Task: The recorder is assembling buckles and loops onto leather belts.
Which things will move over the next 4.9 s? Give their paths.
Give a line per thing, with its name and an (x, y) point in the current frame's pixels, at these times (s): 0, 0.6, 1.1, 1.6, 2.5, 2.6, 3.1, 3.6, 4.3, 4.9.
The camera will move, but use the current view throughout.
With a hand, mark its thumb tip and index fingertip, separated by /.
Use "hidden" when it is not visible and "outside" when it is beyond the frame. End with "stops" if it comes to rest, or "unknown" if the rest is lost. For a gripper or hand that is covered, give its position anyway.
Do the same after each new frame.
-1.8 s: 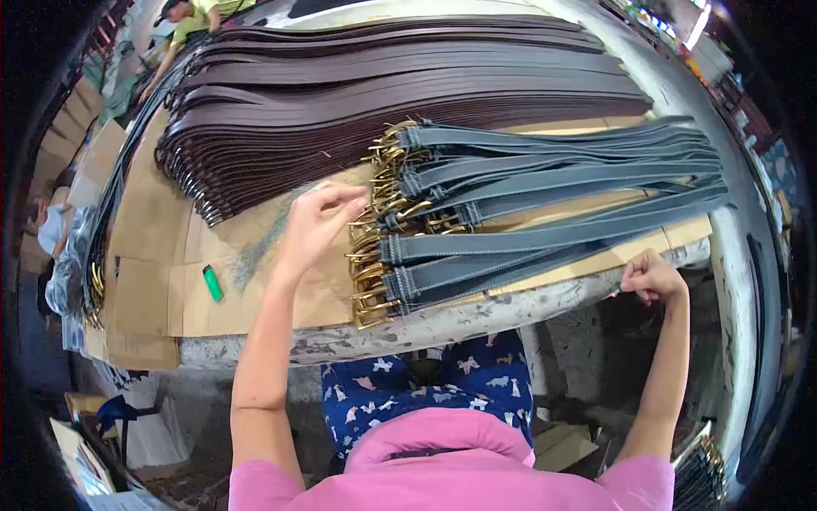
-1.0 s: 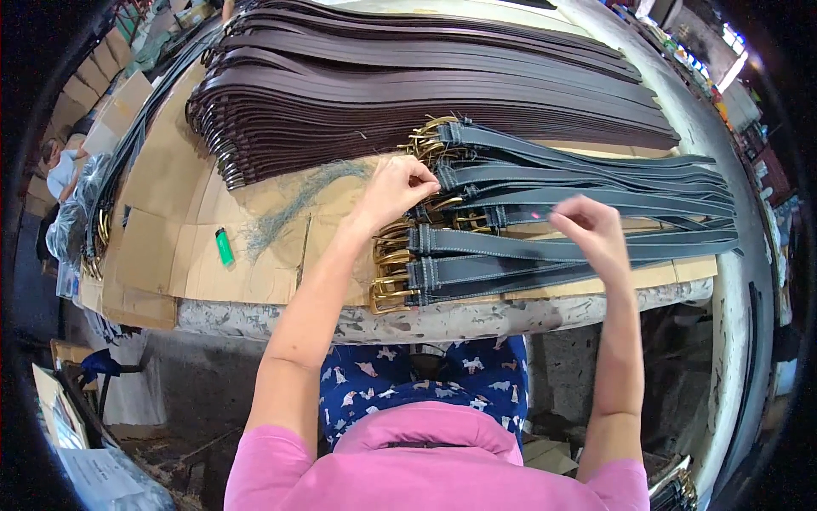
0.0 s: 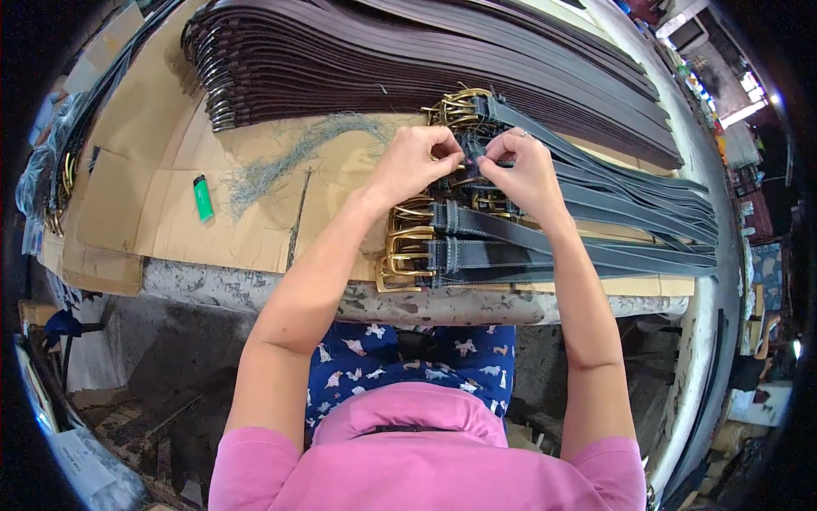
small pink-tipped thread tool: (470, 162) (469, 164) (500, 134) (491, 148) (479, 155) (478, 155) (478, 155) (492, 158) (512, 162) (483, 176)
left hand: (461, 159)/(455, 153) (461, 159)/(455, 154) (458, 180)/(461, 175) (456, 144)/(459, 136) (464, 153)/(457, 148) (464, 153)/(456, 149) (464, 152)/(456, 148) (443, 136)/(449, 124) (471, 168)/(471, 162) (468, 173)/(469, 165)
right hand: (484, 162)/(493, 161) (481, 163)/(492, 162) (512, 138)/(514, 147) (503, 152)/(504, 159) (489, 161)/(497, 164) (489, 161)/(497, 164) (490, 159)/(498, 164) (502, 163)/(504, 168) (520, 169)/(523, 175) (495, 182)/(504, 187)

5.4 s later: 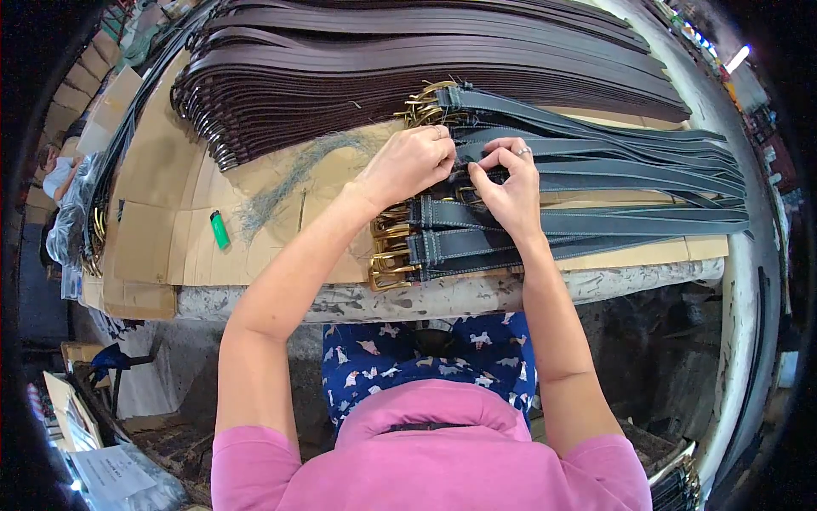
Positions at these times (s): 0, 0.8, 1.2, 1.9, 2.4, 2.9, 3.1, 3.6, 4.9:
small pink-tipped thread tool: (463, 165) (468, 161) (451, 146) (444, 147) (447, 141) (461, 103) (452, 106) (447, 108) (470, 82)
left hand: (449, 166)/(447, 158) (445, 153)/(440, 145) (432, 147)/(430, 147) (436, 146)/(431, 145) (425, 145)/(422, 142) (453, 127)/(442, 118) (443, 117)/(434, 115) (437, 108)/(429, 106) (458, 88)/(447, 76)
right hand: (476, 168)/(487, 171) (478, 165)/(488, 167) (462, 147)/(473, 149) (453, 145)/(468, 142) (460, 138)/(474, 138) (471, 100)/(480, 102) (465, 106)/(474, 105) (460, 108)/(469, 107) (478, 82)/(484, 89)

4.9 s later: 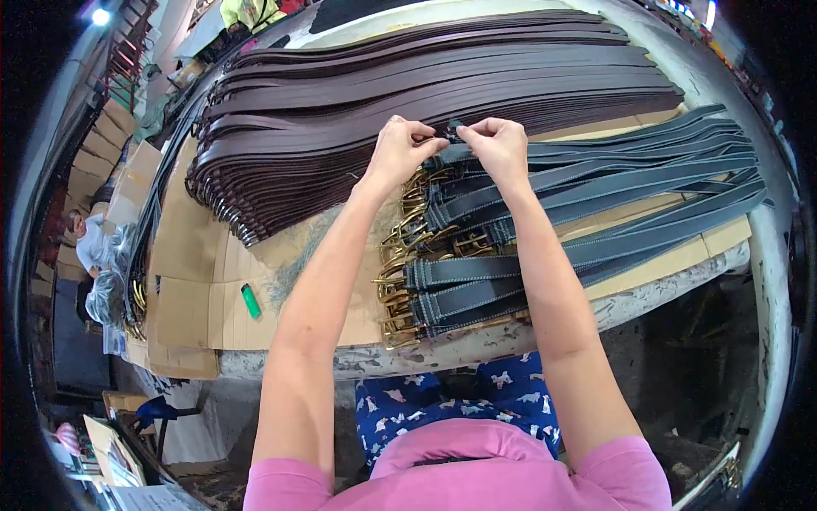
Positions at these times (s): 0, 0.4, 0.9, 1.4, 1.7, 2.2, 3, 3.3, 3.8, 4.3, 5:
small pink-tipped thread tool: (453, 130) (455, 137) (445, 146) (445, 146) (445, 145) (446, 144) (456, 140) (457, 154) (450, 162) (449, 161) (450, 151)
left hand: (441, 141)/(430, 129) (439, 139)/(432, 135) (435, 137)/(426, 136) (434, 138)/(426, 139) (434, 137)/(425, 138) (415, 140)/(415, 130) (433, 162)/(438, 153) (435, 157)/(439, 151) (437, 164)/(434, 156) (439, 163)/(435, 155) (426, 149)/(420, 143)
right hand: (460, 129)/(468, 134) (464, 137)/(471, 142) (453, 147)/(463, 147) (452, 147)/(461, 148) (452, 147)/(462, 146) (454, 145)/(463, 147) (465, 138)/(473, 143) (465, 154)/(473, 156) (459, 162)/(468, 160) (459, 162)/(468, 159) (459, 153)/(469, 152)

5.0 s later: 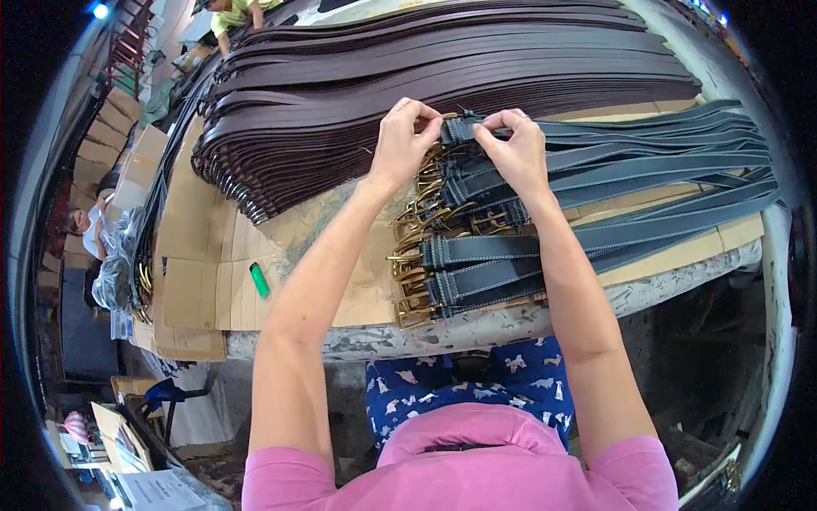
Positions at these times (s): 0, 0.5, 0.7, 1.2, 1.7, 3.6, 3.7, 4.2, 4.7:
small pink-tipped thread tool: (468, 128) (449, 118) (446, 118) (445, 119) (446, 115) (452, 156) (455, 158) (452, 178) (451, 177)
left hand: (444, 124)/(437, 118) (438, 119)/(431, 119) (438, 118)/(431, 119) (438, 118)/(431, 117) (416, 141)/(411, 133) (427, 178)/(424, 178) (432, 175)/(430, 175) stops
right hand: (478, 129)/(488, 129) (453, 119)/(468, 117) (453, 118)/(469, 116) (451, 120)/(466, 118) (456, 115)/(464, 113) (460, 160)/(466, 161) (466, 159)/(473, 160) (462, 179)/(471, 176) (463, 178)/(473, 175)

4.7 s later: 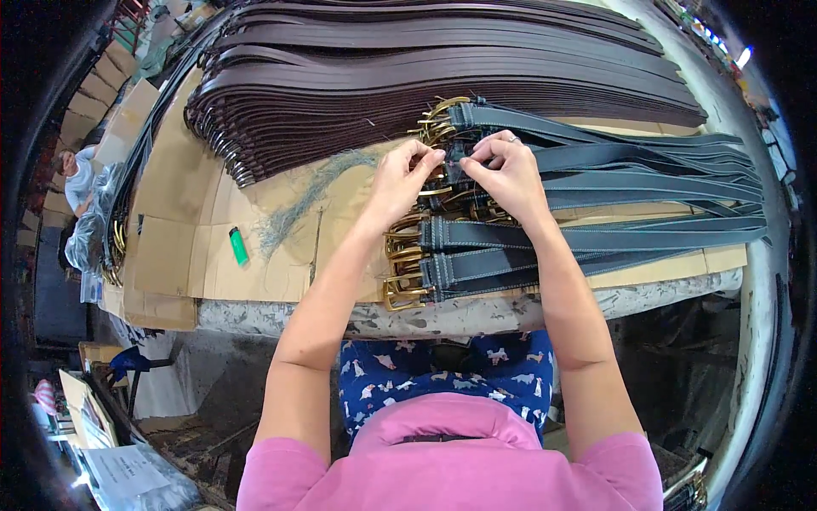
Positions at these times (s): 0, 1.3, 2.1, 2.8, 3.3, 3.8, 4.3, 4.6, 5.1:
left hand: (442, 155)/(434, 161) (462, 164)/(454, 170) (445, 172)/(443, 175) (445, 174)/(441, 176) stops

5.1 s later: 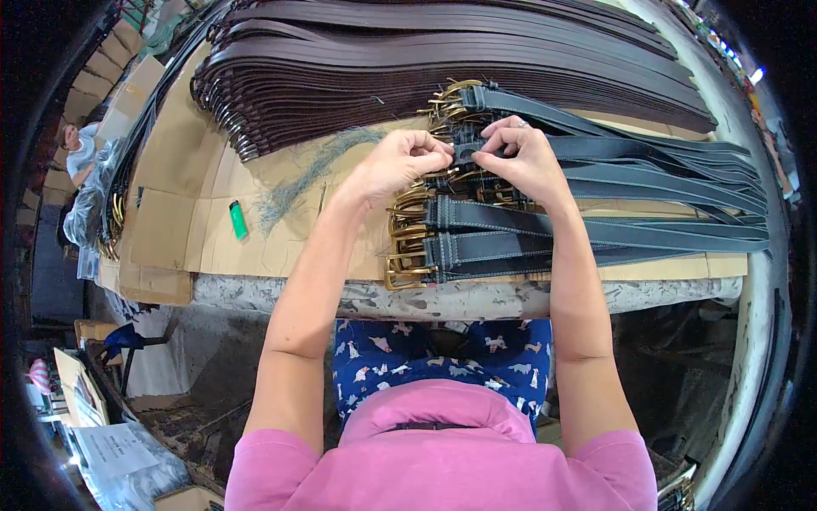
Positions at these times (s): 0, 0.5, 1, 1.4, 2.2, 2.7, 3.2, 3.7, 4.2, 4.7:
left hand: (451, 159)/(448, 159) (453, 162)/(450, 163) (444, 176)/(438, 165) (448, 177)/(446, 168) (449, 170)/(441, 159) stops

